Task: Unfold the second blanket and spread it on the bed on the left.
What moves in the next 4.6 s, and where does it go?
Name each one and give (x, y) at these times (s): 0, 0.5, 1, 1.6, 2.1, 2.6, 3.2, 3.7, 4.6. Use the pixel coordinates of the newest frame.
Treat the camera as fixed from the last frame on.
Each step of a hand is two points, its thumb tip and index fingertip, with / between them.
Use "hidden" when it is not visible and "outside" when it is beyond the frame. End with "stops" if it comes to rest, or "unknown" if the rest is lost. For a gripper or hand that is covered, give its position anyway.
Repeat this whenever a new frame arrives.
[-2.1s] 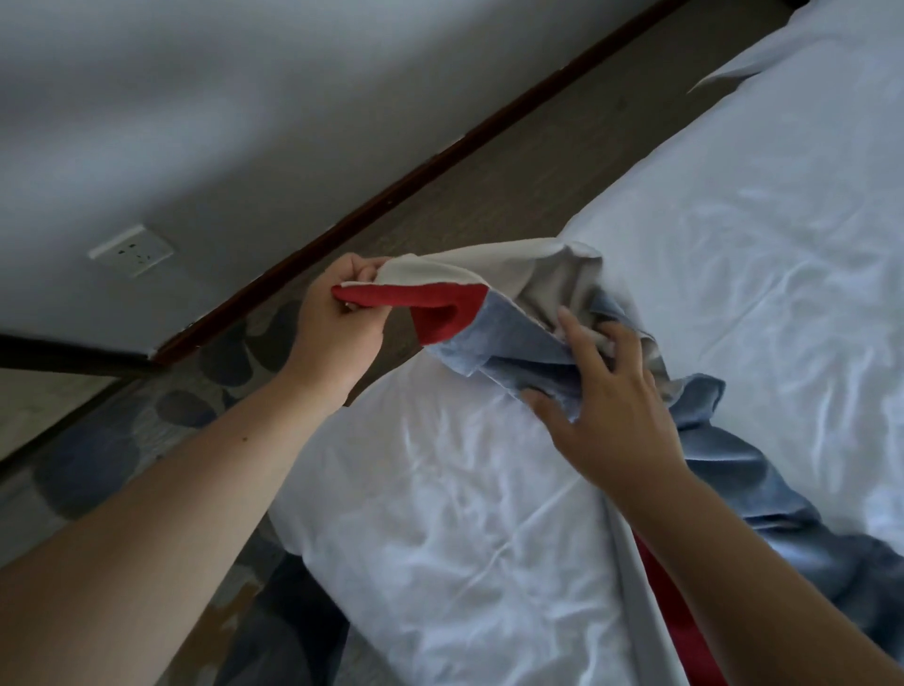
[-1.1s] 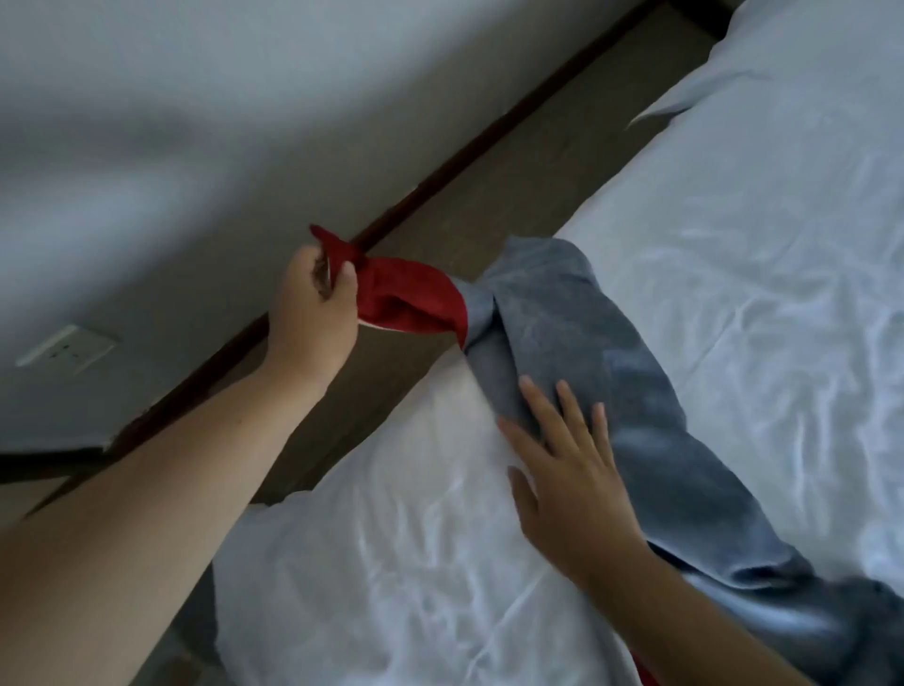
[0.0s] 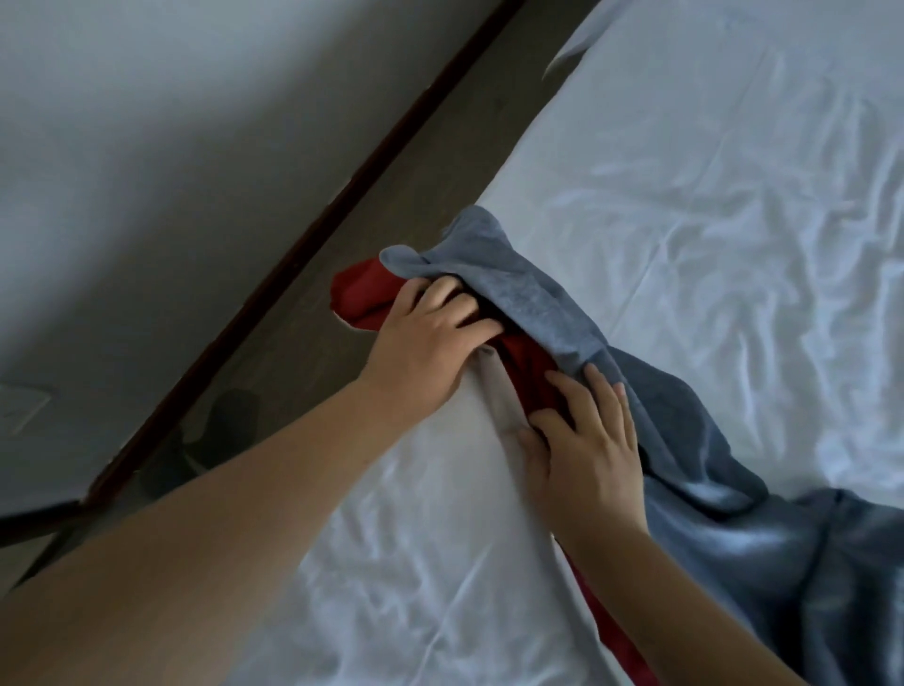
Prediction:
blue-gray blanket with red stripe: (706, 509) (664, 545) (589, 509) (578, 477) (592, 480) (603, 466) (614, 487) (559, 557) (627, 541)
left hand: (466, 344)/(494, 322) (377, 561)/(382, 522) (438, 412)/(418, 347) (478, 425)/(456, 345) (451, 453)/(418, 371) (411, 468)/(387, 394) (368, 542)/(364, 540) (435, 447)/(416, 382) (547, 458)/(528, 372)
right hand: (532, 426)/(539, 434) (451, 665)/(469, 653) (549, 286)/(572, 266) (495, 285)/(489, 295) (497, 304)/(492, 261) (398, 454)/(402, 391) (473, 621)/(459, 615) (451, 393)/(449, 332) (555, 350)/(554, 302)

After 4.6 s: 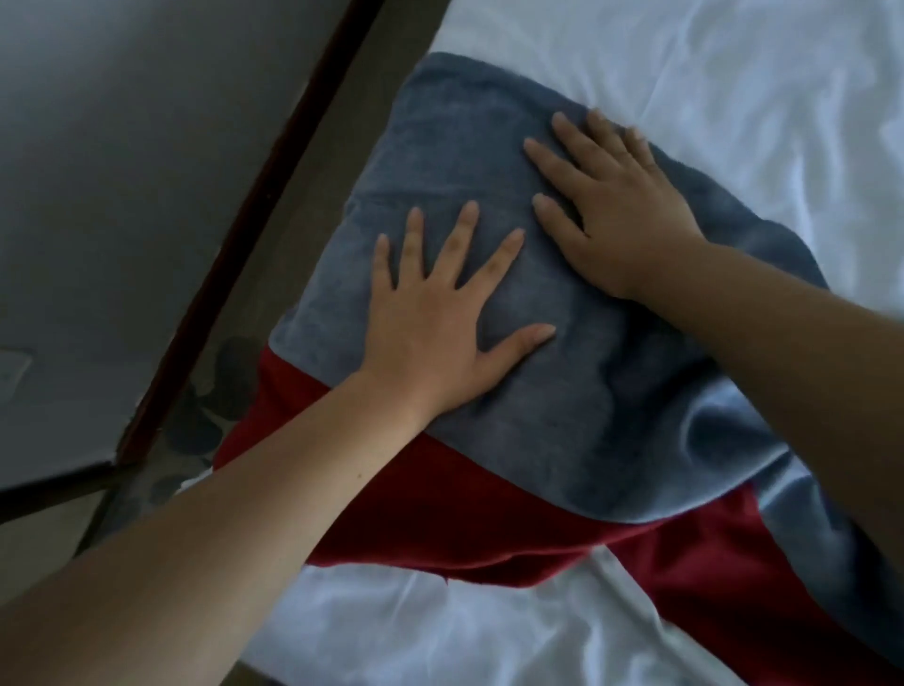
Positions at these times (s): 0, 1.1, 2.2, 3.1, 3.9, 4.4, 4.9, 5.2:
blue-gray blanket with red stripe: (650, 410) outside outside outside outside (877, 475) outside outside
left hand: (541, 324)/(509, 226) (886, 261)/(875, 246) (812, 406)/(830, 340) (733, 567)/(710, 536) (651, 644)/(651, 620) (667, 602)/(653, 578) (668, 606)/(675, 611) (663, 629)/(679, 647)
right hand: (541, 196)/(536, 137) outside (778, 593)/(778, 537) (799, 624)/(793, 613) outside outside outside/(862, 671) outside

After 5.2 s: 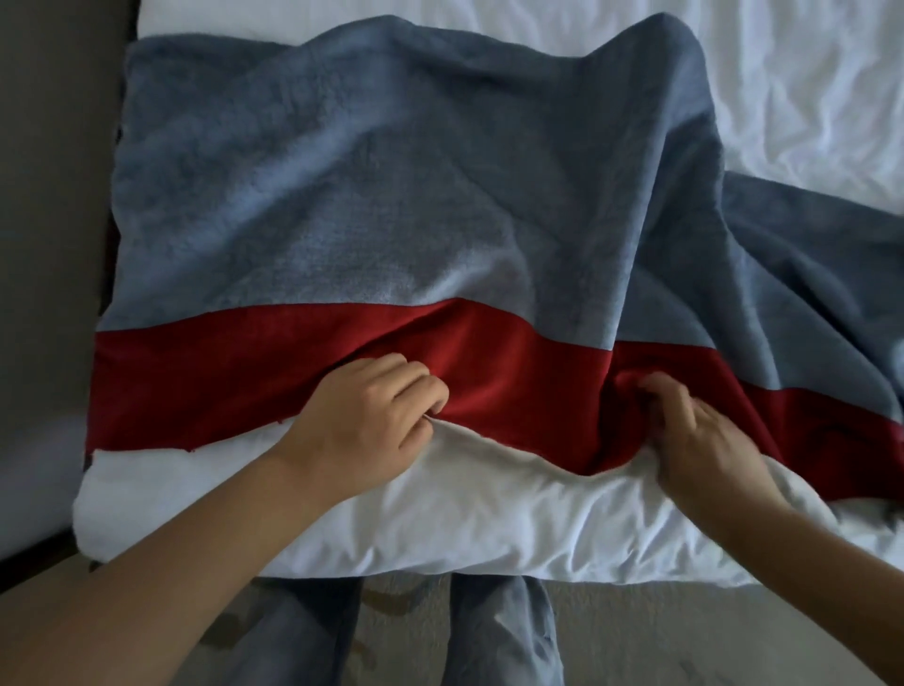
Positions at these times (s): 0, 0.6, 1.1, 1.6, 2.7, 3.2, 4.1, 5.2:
blue-gray blanket with red stripe: (579, 240) (577, 245) (568, 243) (548, 249) (518, 282) (522, 252) (484, 248) (592, 282)
left hand: (409, 403)/(422, 410) (454, 437)/(457, 412) (448, 478)/(426, 452) (395, 460)/(415, 441) (319, 67)/(333, 29) (335, 90)/(352, 84) (390, 93)/(392, 42) (716, 157)/(741, 83)
right hand: (660, 440)/(641, 377) (616, 435)/(607, 398) (546, 457)/(555, 459) (530, 496)/(512, 488) (427, 71)/(428, 7) (413, 61)/(419, 63) (389, 108)/(376, 57) (708, 166)/(703, 124)

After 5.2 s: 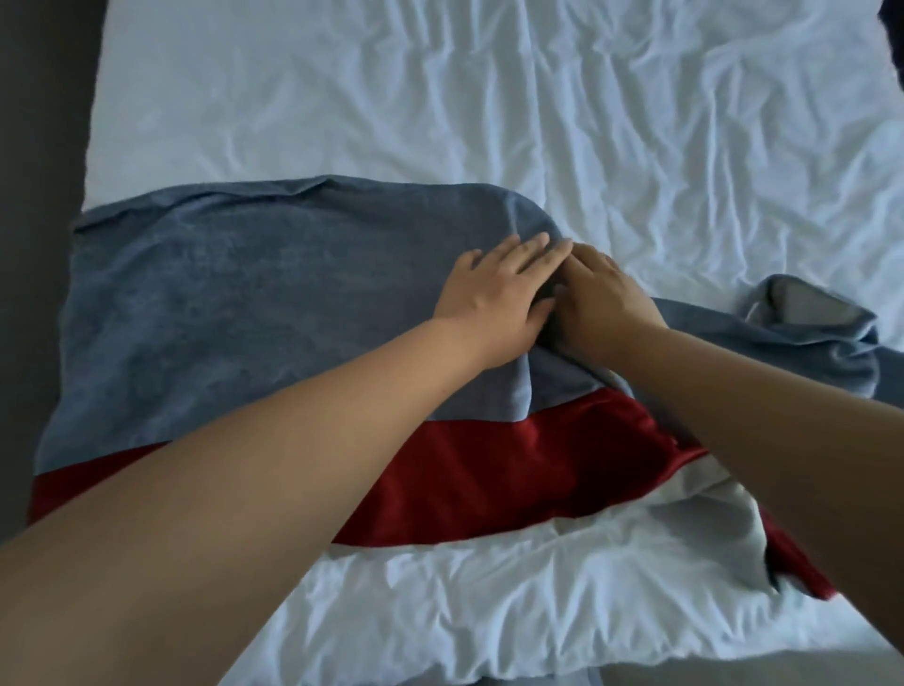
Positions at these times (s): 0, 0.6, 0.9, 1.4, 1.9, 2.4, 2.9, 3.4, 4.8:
blue-gray blanket with red stripe: (480, 396) (579, 370) (635, 324) (590, 331) (578, 300) (588, 331) (583, 336) (581, 345) (679, 346)
left hand: (552, 296)/(561, 238) (631, 291)/(608, 285) (644, 180)/(667, 179) (624, 241)/(611, 208) (675, 409)/(651, 363) (639, 480)/(623, 461) (615, 463)/(622, 451) (595, 519)/(602, 494) (816, 448)/(783, 443)
right hand: (557, 294)/(550, 259) (670, 290)/(669, 283) (767, 179)/(749, 168) (657, 251)/(654, 213) (665, 365)/(659, 344) (704, 485)/(699, 463) (712, 474)/(717, 474) (788, 515)/(774, 474) (838, 483)/(841, 466)

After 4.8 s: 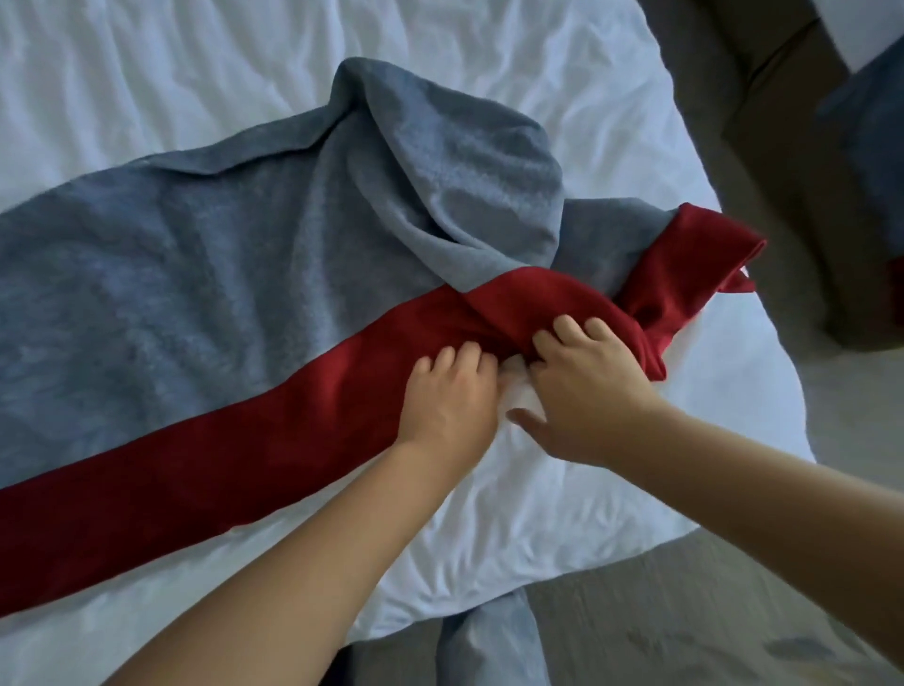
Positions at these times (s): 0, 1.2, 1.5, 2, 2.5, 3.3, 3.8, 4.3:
blue-gray blanket with red stripe: (282, 311) (280, 314) (276, 316) (200, 332) (189, 350) (210, 363) (192, 367) (200, 358)
left hand: (493, 371)/(482, 371) (462, 457)/(471, 442) (362, 463)/(357, 446) (317, 488)/(316, 479) (282, 535)/(308, 527) (192, 575)/(214, 572) (274, 516)/(266, 525) (370, 361)/(374, 330)
right hand: (511, 405)/(541, 380) (495, 468)/(494, 454) (449, 453)/(452, 444) (404, 469)/(405, 463) (443, 498)/(403, 489) (422, 513)/(404, 482) (391, 494)/(393, 483) (395, 292)/(384, 282)

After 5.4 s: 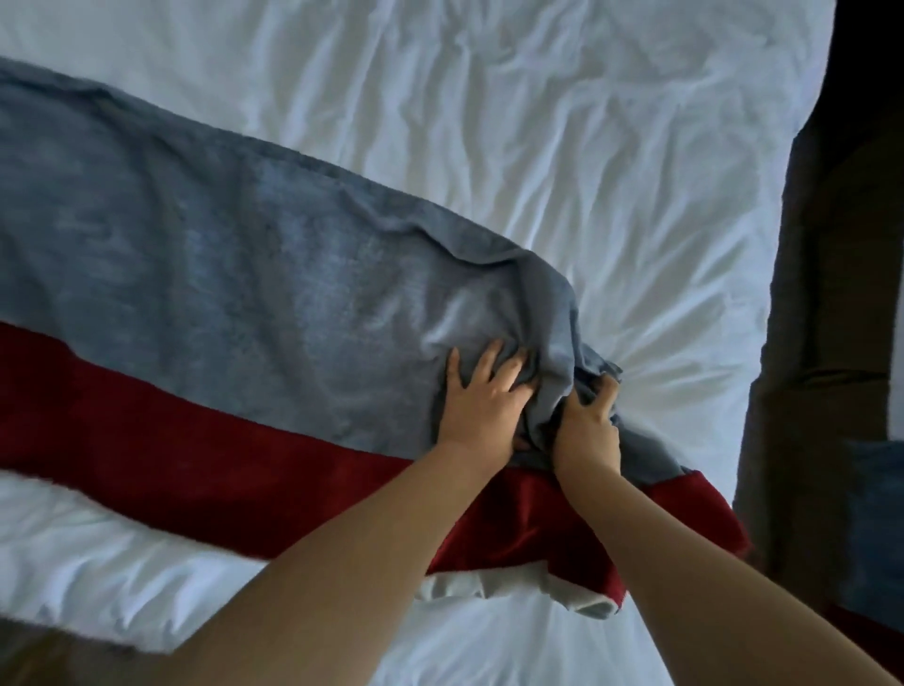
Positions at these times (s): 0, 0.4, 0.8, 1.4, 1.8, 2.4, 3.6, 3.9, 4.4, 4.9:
blue-gray blanket with red stripe: (268, 332) (329, 402) (355, 419) (483, 447) (517, 455) (557, 440) (510, 461) (544, 442) (628, 423) (550, 425)
left hand: (526, 436)/(535, 381) (579, 529)/(562, 482) (603, 542)/(580, 501) (689, 525)/(665, 509) (683, 564)/(691, 548) (840, 489)/(836, 456) (731, 526)/(718, 494) (685, 428)/(655, 379) (808, 370)/(801, 300) (676, 542)/(664, 497)
right hand: (567, 417)/(562, 384) (550, 469)/(564, 389) (577, 483)/(559, 413) (645, 433)/(639, 442) (663, 525)/(635, 496) (820, 413)/(830, 400) (673, 424)/(650, 342) (705, 431)/(712, 421) (865, 317)/(888, 345) (722, 382)/(690, 374)

